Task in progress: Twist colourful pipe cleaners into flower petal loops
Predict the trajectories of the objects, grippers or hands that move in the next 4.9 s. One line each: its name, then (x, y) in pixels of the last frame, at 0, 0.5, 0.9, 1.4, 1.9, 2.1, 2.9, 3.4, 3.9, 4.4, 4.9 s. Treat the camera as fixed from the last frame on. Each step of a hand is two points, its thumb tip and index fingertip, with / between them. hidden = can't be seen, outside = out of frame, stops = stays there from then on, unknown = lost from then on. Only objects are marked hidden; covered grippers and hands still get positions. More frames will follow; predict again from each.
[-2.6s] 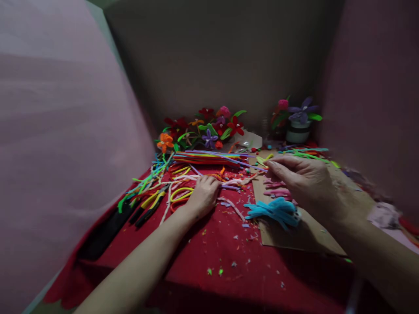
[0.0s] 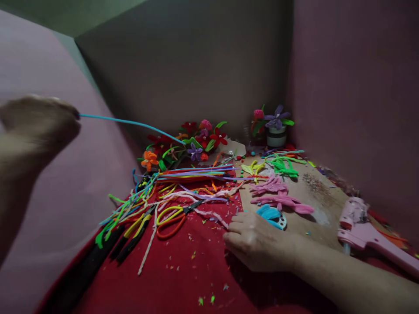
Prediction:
bundle of multicoloured pipe cleaners: (195, 175) (195, 175) (198, 174) (195, 159) (197, 161) (201, 169) (222, 191) (216, 197) (220, 198) (218, 201) (215, 210)
right hand: (231, 245)/(237, 250) (232, 240)/(236, 246) (233, 235)/(234, 243) (231, 232)/(229, 239) (230, 230)/(226, 235) (231, 198)/(226, 192) (243, 186)/(238, 181) (242, 186)/(236, 182) (242, 188)/(237, 182) (242, 188)/(235, 183) (236, 192)/(229, 187)

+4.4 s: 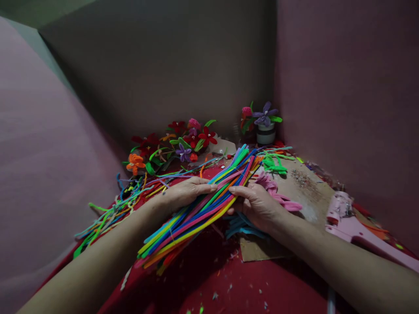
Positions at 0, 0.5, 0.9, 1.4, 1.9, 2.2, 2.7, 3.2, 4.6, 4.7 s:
bundle of multicoloured pipe cleaners: (204, 206) (202, 216) (202, 221) (204, 218) (203, 204) (184, 197) (196, 207) (194, 210) (184, 187) (173, 176)
pink pipe cleaner: hidden hidden hidden hidden hidden hidden hidden hidden (209, 204) (209, 180)
left hand: (220, 189)/(223, 196) (219, 193)/(220, 203) (217, 193)/(220, 203) (220, 194)/(222, 195) (209, 211)/(214, 192) (191, 205)/(199, 183) (204, 222)/(210, 195) (203, 224)/(207, 198) (181, 202)/(184, 186) (164, 189)/(169, 174)
right hand: (230, 190)/(223, 185) (224, 195)/(218, 190) (223, 196)/(218, 193) (225, 196)/(217, 189) (221, 208)/(210, 198) (221, 251)/(206, 240) (229, 194)/(230, 205) (241, 179)/(240, 173) (237, 209)/(227, 208) (249, 184)/(245, 181)

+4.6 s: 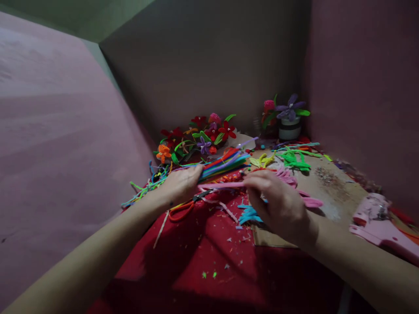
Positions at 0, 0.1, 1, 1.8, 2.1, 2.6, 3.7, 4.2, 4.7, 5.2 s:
bundle of multicoloured pipe cleaners: (204, 173) (195, 162) (191, 169) stops
pink pipe cleaner: (226, 185) (227, 165) (241, 188) (233, 173) (234, 176) (240, 194) (223, 182) (219, 181) (218, 179) (216, 179)
left hand: (200, 186)/(204, 173) (187, 173)/(192, 162) (232, 171)/(237, 178) (209, 172)/(208, 170) (224, 176)/(224, 175) (228, 179)/(230, 182) (228, 177)/(227, 182) (223, 175)/(222, 178) (222, 176)/(222, 180) (221, 176)/(220, 177)
right hand: (250, 192)/(241, 189) (264, 171)/(260, 168) (236, 186)/(247, 194) (244, 176)/(240, 173) (243, 174)/(241, 180) (242, 196)/(242, 204) (231, 193)/(230, 204) (231, 198)/(234, 208) (237, 194)/(232, 202) (232, 194)/(237, 204)

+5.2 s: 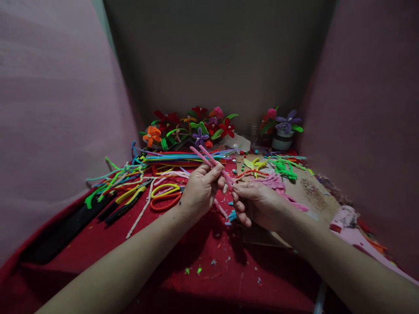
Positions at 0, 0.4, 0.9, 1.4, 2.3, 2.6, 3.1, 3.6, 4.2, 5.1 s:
left hand: (226, 167)/(223, 168) (235, 176)/(234, 182) (233, 176)/(235, 188) (235, 179)/(236, 184) (236, 180)/(234, 186) (236, 180)/(231, 188) (232, 176)/(226, 181) (229, 172)/(223, 178) (235, 180)/(230, 183) (235, 180)/(230, 183)
right hand: (232, 188)/(236, 198) (236, 183)/(230, 196) (232, 187)/(233, 197) (236, 186)/(234, 188) (233, 190)/(233, 196) (233, 190)/(230, 197) (233, 189)/(230, 199) (231, 194)/(228, 200) (229, 190)/(233, 199) (231, 190)/(232, 197)

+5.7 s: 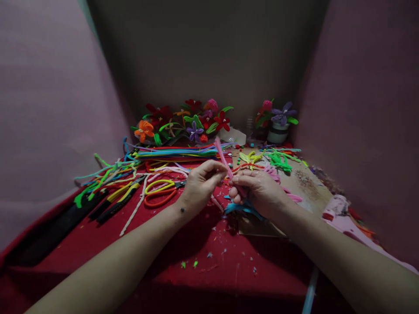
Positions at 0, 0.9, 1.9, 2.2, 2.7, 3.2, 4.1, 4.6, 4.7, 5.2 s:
pink pipe cleaner: (227, 166) (222, 170) (218, 187) (226, 178) (228, 174) (225, 171) (233, 189) (231, 193) (231, 193) (228, 191)
left hand: (229, 174)/(229, 174) (229, 173)/(227, 177) (228, 189)/(217, 195) (227, 179)/(229, 172) (229, 190)/(222, 195) (227, 179)/(222, 184) (228, 178)/(227, 184) (232, 180)/(228, 186) (232, 180)/(227, 186) (228, 189)/(226, 190)
right hand: (232, 181)/(233, 185) (230, 183)/(234, 189) (233, 194)/(232, 201) (232, 183)/(232, 193) (232, 195)/(231, 204) (227, 182)/(228, 192) (228, 185)/(233, 194) (228, 182)/(231, 193) (229, 185)/(230, 194) (228, 190)/(228, 199)

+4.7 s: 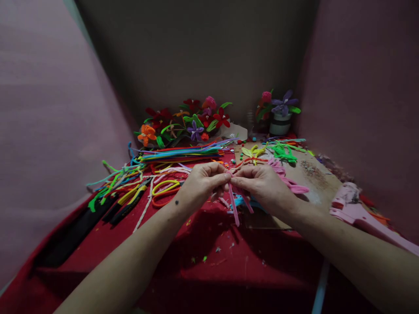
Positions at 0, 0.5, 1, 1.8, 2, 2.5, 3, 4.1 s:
pink pipe cleaner: (234, 188) (231, 186) (227, 189) (233, 179) (232, 179) (232, 179) (236, 181) (238, 177)
left hand: (234, 175)/(229, 181) (231, 184)/(229, 185) (223, 186)/(223, 188) (236, 187)/(230, 191) (234, 189)/(231, 190) (232, 191)/(232, 190) (236, 190)/(228, 195) (243, 182)/(240, 191)
right hand: (231, 180)/(234, 189) (231, 185)/(232, 194) (229, 190)/(232, 192) (231, 179)/(238, 182) (230, 176)/(237, 182) (231, 180)/(236, 182) (234, 169)/(242, 181) (238, 175)/(242, 180)

